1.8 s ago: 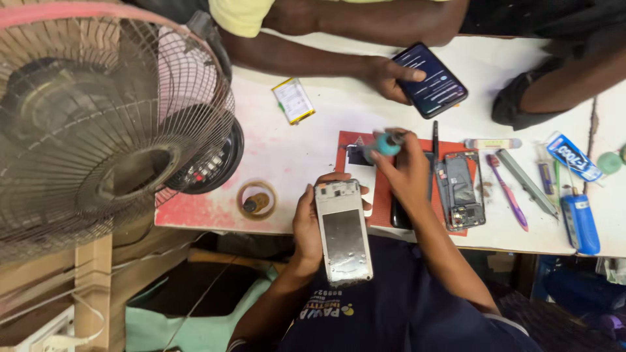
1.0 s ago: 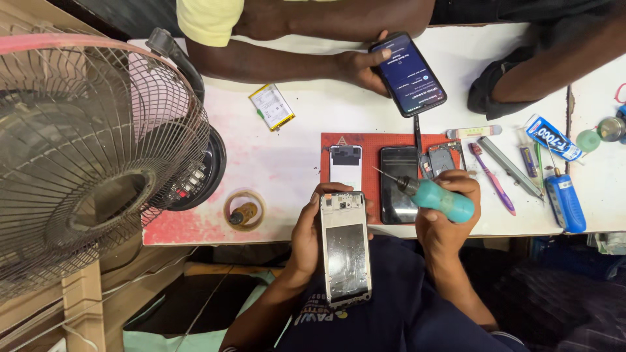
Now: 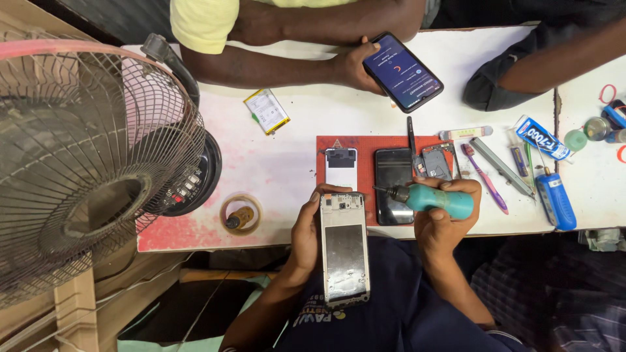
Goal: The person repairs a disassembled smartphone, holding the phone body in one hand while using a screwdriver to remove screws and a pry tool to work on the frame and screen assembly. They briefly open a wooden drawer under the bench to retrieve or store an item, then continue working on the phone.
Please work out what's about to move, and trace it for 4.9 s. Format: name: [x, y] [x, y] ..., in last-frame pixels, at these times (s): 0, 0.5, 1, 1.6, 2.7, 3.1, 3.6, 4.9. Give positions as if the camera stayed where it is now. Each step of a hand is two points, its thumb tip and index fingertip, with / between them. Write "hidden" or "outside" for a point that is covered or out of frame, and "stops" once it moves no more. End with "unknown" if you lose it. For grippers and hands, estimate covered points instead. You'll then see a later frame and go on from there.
teal needle-tip squeeze bottle: [435, 199] [409, 210] [404, 210] [424, 209] [403, 207] [404, 208] [408, 210] [420, 213]
right hand: [440, 215]/[448, 189] [400, 227]/[422, 198] [395, 226]/[416, 199] [420, 225]/[436, 196] [396, 223]/[415, 195] [396, 223]/[417, 196] [400, 224]/[419, 197] [413, 227]/[434, 201]

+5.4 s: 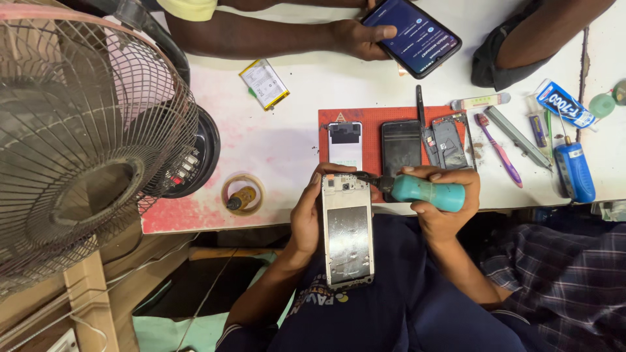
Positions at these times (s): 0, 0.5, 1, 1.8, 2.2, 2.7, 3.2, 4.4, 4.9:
teal needle-tip squeeze bottle: [425, 192] [426, 191] [430, 192] [436, 195] [435, 195] [431, 194] [434, 195] [444, 197] [444, 197]
right hand: [419, 208]/[440, 178] [419, 208]/[441, 178] [422, 208]/[443, 180] [430, 210]/[450, 182] [428, 208]/[448, 184] [423, 206]/[443, 182] [427, 207]/[448, 183] [440, 210]/[457, 187] [441, 208]/[456, 185]

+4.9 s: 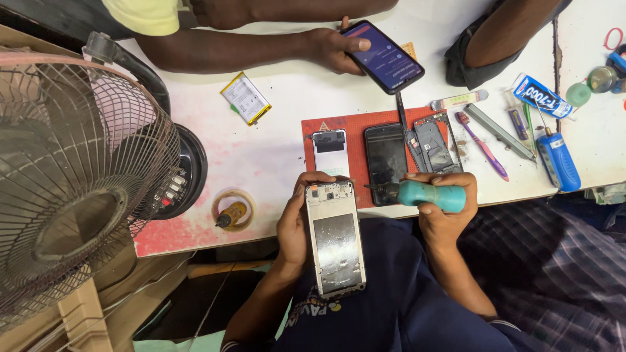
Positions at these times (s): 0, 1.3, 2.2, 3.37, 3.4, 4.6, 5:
teal needle-tip squeeze bottle: [428, 196] [438, 212] [441, 224] [442, 244] [442, 244] [447, 267] [444, 274]
right hand: [425, 207]/[440, 182] [438, 228]/[450, 196] [440, 241]/[451, 208] [444, 262]/[450, 227] [445, 263]/[450, 228] [455, 289]/[452, 251] [451, 296]/[448, 256]

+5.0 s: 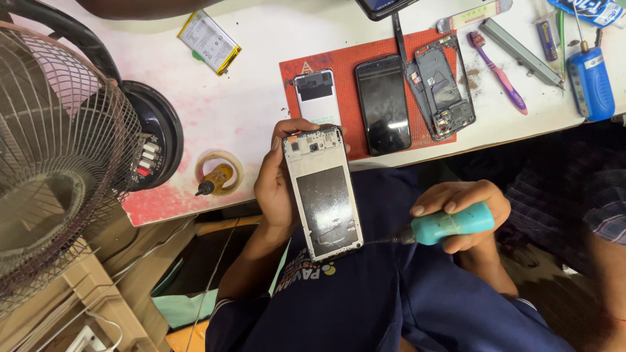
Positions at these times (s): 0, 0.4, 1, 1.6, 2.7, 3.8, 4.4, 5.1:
disassembled silver phone frame: [323, 194] [319, 197] [303, 193] [308, 177] [311, 185] [318, 183] stops
teal needle-tip squeeze bottle: [449, 225] [487, 160] [538, 78] [568, 82] [550, 81] stops
black tweezers: [402, 54] [402, 54] [402, 54] [402, 54] [399, 46] [438, 132] stops
left hand: [275, 140]/[310, 129] [261, 139]/[303, 129] [243, 138]/[283, 129] [249, 126]/[285, 115] [253, 133]/[291, 122] [264, 122]/[302, 123] stops
right hand: [455, 248]/[454, 206] [499, 178]/[501, 145] [521, 87]/[559, 74] [545, 73]/[582, 61] [397, 57]/[405, 33] [411, 131]/[420, 117] stops

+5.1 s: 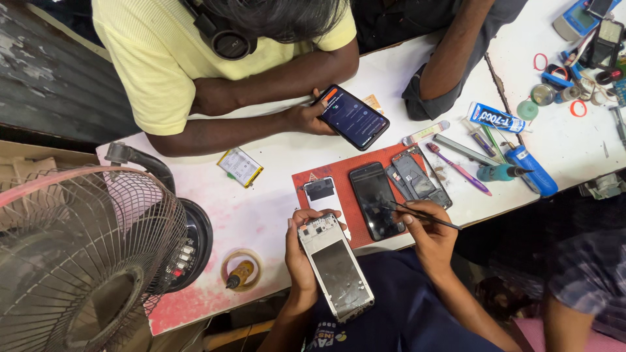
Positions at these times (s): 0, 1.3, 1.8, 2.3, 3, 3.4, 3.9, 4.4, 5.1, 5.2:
black tweezers: [426, 216] [424, 215] [426, 215] [426, 214] [424, 215] [424, 215] [432, 204] [435, 174] [417, 134] [423, 136]
black smartphone with lit screen: [350, 117] [350, 117] [350, 117] [350, 117] [350, 117] [350, 117] [350, 117] [350, 117] [370, 110] [374, 113]
right hand: [407, 217]/[411, 206] [406, 217]/[410, 205] [405, 216]/[408, 204] [406, 215]/[408, 202] [404, 216]/[406, 204] [404, 216]/[405, 206] [422, 201]/[414, 201] [417, 173]/[409, 165] [401, 128]/[392, 136] [406, 131]/[396, 141]

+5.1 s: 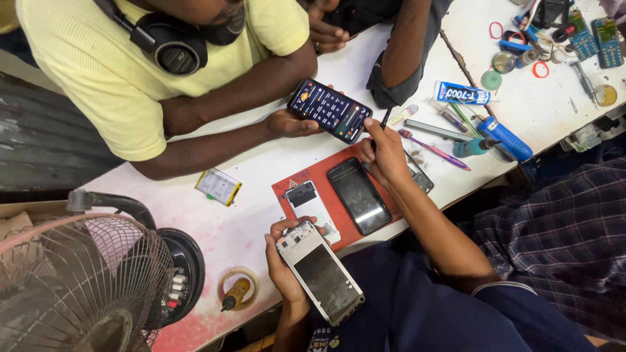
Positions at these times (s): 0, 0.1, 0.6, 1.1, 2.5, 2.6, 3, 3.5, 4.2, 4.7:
disassembled silver phone frame: [320, 273] [319, 272] [321, 270] [321, 278] [327, 279] stops
black tweezers: [382, 125] [388, 127] [472, 135] [375, 148] [390, 184] [413, 178] [442, 212] [402, 218] hidden hidden
black smartphone with lit screen: [330, 111] [334, 114] [406, 145] [377, 196] [363, 191] stops
left hand: [266, 235]/[295, 226] [266, 235]/[295, 225] [271, 230]/[299, 222] [268, 241]/[296, 232] [275, 240]/[303, 231] [275, 239]/[304, 231] [278, 238]/[307, 231] [279, 237]/[308, 231] stops
right hand: [369, 121]/[362, 130] [374, 123]/[367, 134] [453, 134]/[442, 142] [366, 161]/[373, 168] [395, 164]/[387, 159] [417, 163]/[404, 162] [440, 209]/[426, 196] [373, 239]/[394, 208] [364, 234]/[383, 198] [413, 207]/[409, 201]

